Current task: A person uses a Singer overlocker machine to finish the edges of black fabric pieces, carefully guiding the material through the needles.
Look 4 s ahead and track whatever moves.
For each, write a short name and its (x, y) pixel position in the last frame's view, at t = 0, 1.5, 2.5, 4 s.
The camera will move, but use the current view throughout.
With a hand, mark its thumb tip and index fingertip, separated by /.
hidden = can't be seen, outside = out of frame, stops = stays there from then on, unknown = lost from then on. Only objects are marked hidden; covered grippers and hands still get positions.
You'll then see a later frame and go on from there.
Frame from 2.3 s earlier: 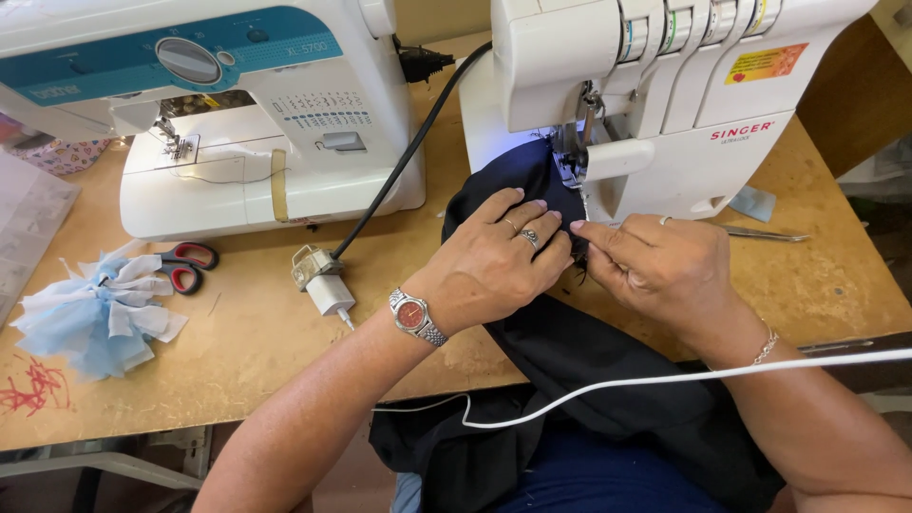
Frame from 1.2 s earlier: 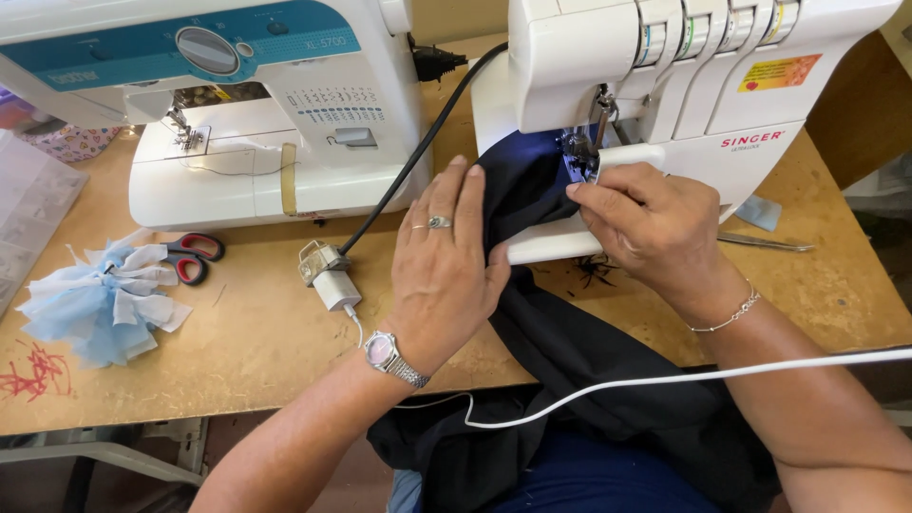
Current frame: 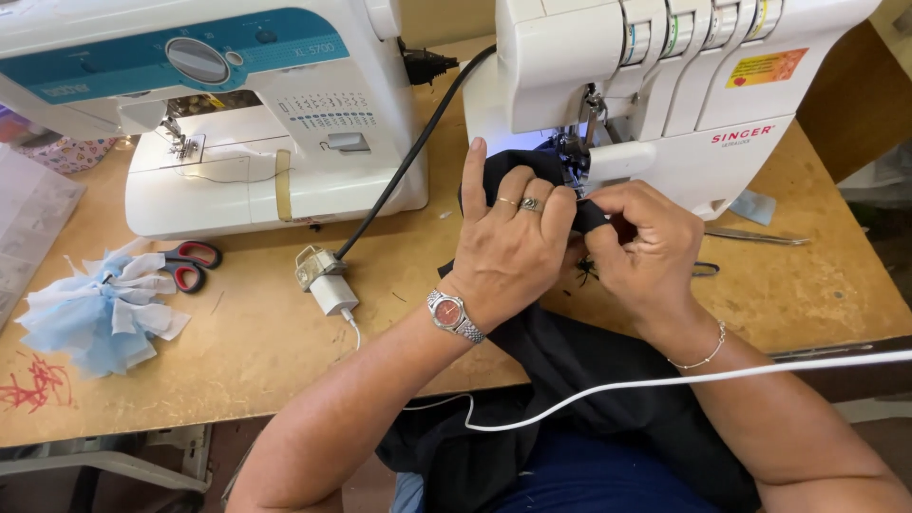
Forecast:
black fabric garment: (567, 349) (570, 347) (572, 348) (545, 331)
left hand: (546, 204)/(553, 205) (570, 237)/(577, 222) (538, 314)/(542, 306) (493, 151)/(492, 175)
right hand: (597, 200)/(584, 216) (603, 244)/(592, 229) (576, 223)/(573, 206) (571, 193)/(556, 173)

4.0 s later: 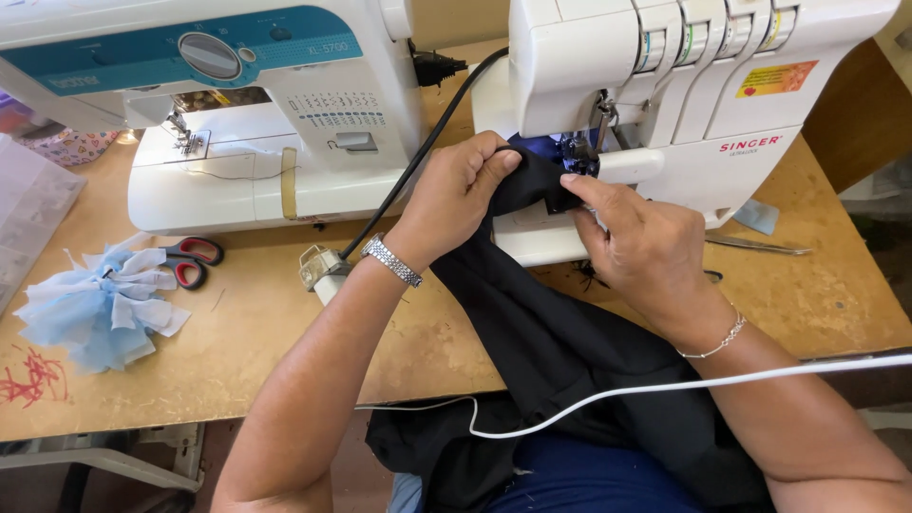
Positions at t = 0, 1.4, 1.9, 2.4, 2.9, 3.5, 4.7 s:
black fabric garment: (556, 335) (562, 344) (567, 343) (569, 343) (572, 346) (577, 345) (567, 338)
left hand: (508, 153)/(505, 177) (543, 206)/(541, 209) (585, 229)/(580, 226) (580, 233)/(564, 237) (592, 268)/(581, 266) (595, 266)/(599, 257) (577, 216)/(580, 205)
right hand: (585, 197)/(572, 177) (599, 221)/(592, 203) (602, 255)/(609, 201) (597, 216)/(581, 209) (607, 257)/(599, 266) (622, 248)/(608, 255) (603, 223)/(594, 201)

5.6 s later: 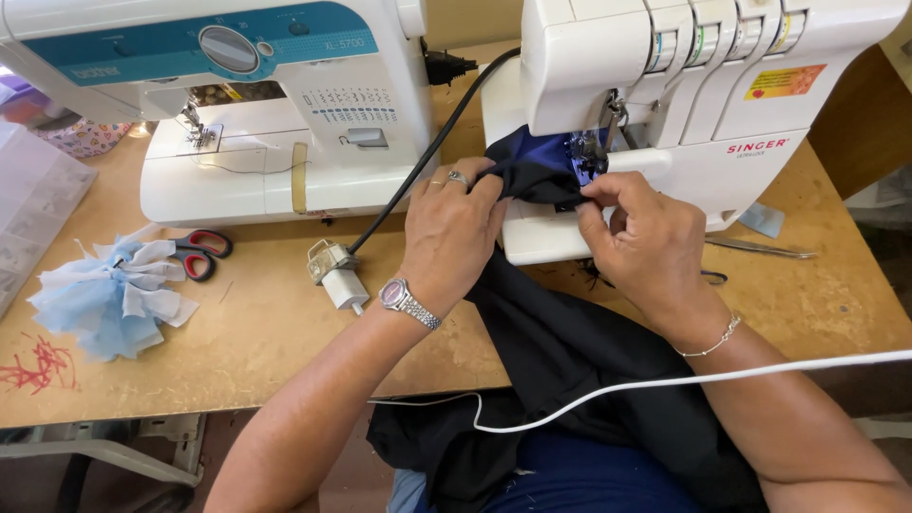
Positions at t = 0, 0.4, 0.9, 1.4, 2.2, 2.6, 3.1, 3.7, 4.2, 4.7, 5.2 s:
black fabric garment: (561, 339) (559, 333) (569, 350) (572, 346) (571, 348) (574, 351) (577, 353) (589, 348) (583, 350) stops
left hand: (503, 195)/(498, 188) (520, 162)/(499, 208) (561, 260)/(587, 232) (576, 241)/(578, 247) (572, 241)/(575, 237) (585, 243)/(585, 236) (590, 247)/(589, 235) (607, 269)/(585, 257) (617, 282)/(606, 223) (609, 293)/(611, 239) (606, 304)/(601, 223)
right hand: (596, 198)/(594, 194) (560, 202)/(571, 166) (603, 262)/(608, 234) (611, 279)/(611, 254) (604, 235)/(589, 241) (612, 233)/(593, 232) (619, 242)/(602, 244) (728, 232)/(741, 206) (627, 261)/(618, 263) (623, 281)/(617, 275) (619, 267)/(614, 251)

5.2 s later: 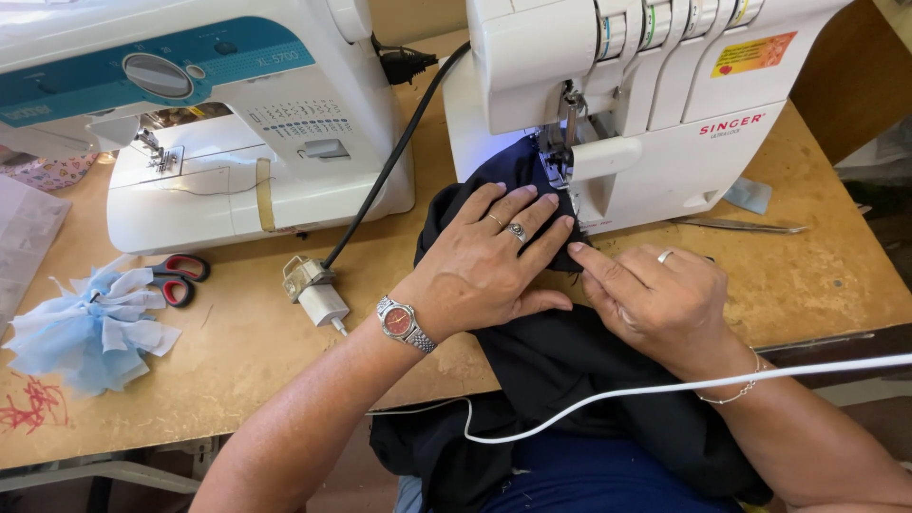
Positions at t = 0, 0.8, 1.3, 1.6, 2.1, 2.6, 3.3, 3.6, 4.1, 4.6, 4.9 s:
black fabric garment: (556, 351) (552, 350) (550, 344) (547, 341) (541, 336) (541, 332) (537, 334) (530, 347) (516, 350) (528, 352) (515, 349)
blue thread snips: (647, 274) (647, 274) (647, 274) (647, 274) (647, 274) (618, 278) (561, 291) (481, 227) (600, 268) (634, 293) (634, 293)
left hand: (579, 305)/(568, 220) (576, 305)/(565, 231) (565, 288)/(558, 208) (561, 282)/(549, 199) (540, 244)/(534, 175) (550, 224)/(522, 159) (472, 195)/(476, 179) (471, 220)/(482, 209) (417, 239)/(399, 226) (451, 264)/(435, 251) (465, 261)/(446, 252)
right hand: (590, 266)/(584, 249) (587, 254)/(578, 226) (569, 249)/(572, 213) (593, 274)/(590, 251) (658, 303)/(644, 265) (692, 284)/(655, 248) (609, 268)/(616, 236) (533, 207)/(545, 183) (620, 262)/(623, 227) (585, 269)/(576, 245) (590, 281)/(589, 275)

